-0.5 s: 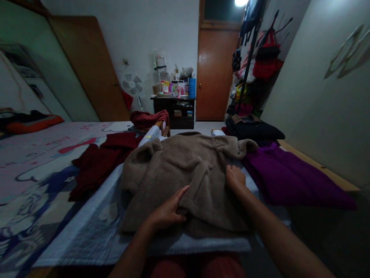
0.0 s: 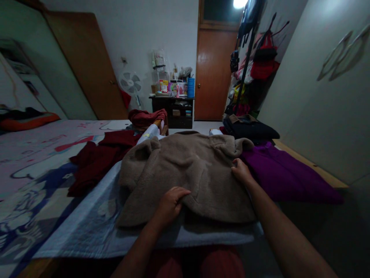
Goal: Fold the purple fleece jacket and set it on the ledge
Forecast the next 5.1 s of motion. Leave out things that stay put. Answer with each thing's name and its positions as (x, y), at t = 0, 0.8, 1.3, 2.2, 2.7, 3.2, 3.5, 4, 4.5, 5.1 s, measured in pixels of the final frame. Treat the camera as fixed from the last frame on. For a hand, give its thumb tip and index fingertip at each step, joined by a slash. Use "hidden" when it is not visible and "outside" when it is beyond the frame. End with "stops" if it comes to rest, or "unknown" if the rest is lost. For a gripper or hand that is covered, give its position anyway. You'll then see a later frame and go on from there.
left hand: (179, 204)/(192, 194) (185, 206)/(196, 205) (180, 223)/(192, 198) (170, 203)/(178, 196) (132, 204)/(146, 199) (137, 222)/(151, 208) (174, 230)/(184, 206) (178, 211)/(188, 206) (184, 225)/(188, 217) (183, 195)/(183, 183)
right hand: (233, 167)/(232, 162) (237, 170)/(234, 166) (200, 198)/(195, 189) (202, 200)/(197, 199) (199, 203)/(196, 205) (196, 198)/(193, 202) (193, 209)/(189, 195) (201, 199)/(198, 201) (196, 194)/(194, 185) (225, 163)/(226, 163)

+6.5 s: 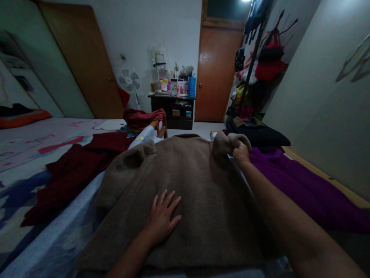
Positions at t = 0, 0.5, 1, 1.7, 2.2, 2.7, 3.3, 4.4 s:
left hand: (178, 216)/(181, 198) (178, 216)/(181, 198) (178, 215)/(180, 198) (178, 215)/(180, 198) (177, 215)/(180, 199) (175, 223)/(178, 205) (189, 273)/(198, 240) (182, 254)/(195, 242)
right hand: (234, 149)/(232, 141) (254, 147)/(255, 145) (266, 149)/(277, 143) (228, 159)/(230, 161) (231, 165)/(236, 164) (233, 171)/(236, 173) (238, 181)/(240, 182) (245, 196)/(245, 188)

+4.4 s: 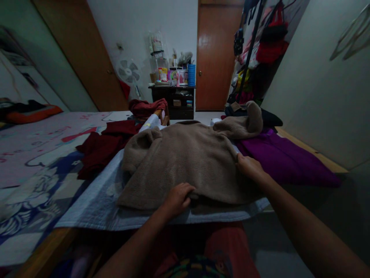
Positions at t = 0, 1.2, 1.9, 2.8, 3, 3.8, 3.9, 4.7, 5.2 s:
left hand: (187, 200)/(197, 193) (194, 201)/(197, 201) (195, 209)/(195, 209) (188, 213)/(201, 201) (186, 209)/(197, 198) (147, 162)/(143, 154) (151, 159)/(148, 151) (122, 135)/(117, 132) (146, 141)/(151, 137)
right hand: (237, 163)/(237, 159) (246, 168)/(244, 168) (248, 174)/(246, 174) (183, 169)/(184, 163) (182, 172)/(182, 165) stops

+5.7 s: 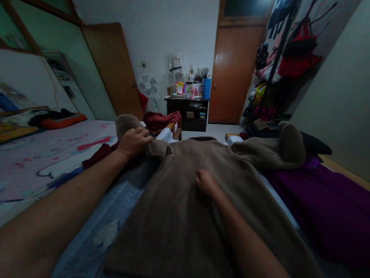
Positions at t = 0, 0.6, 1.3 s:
left hand: (148, 140)/(150, 141) (167, 148)/(170, 148) (179, 160)/(176, 155)

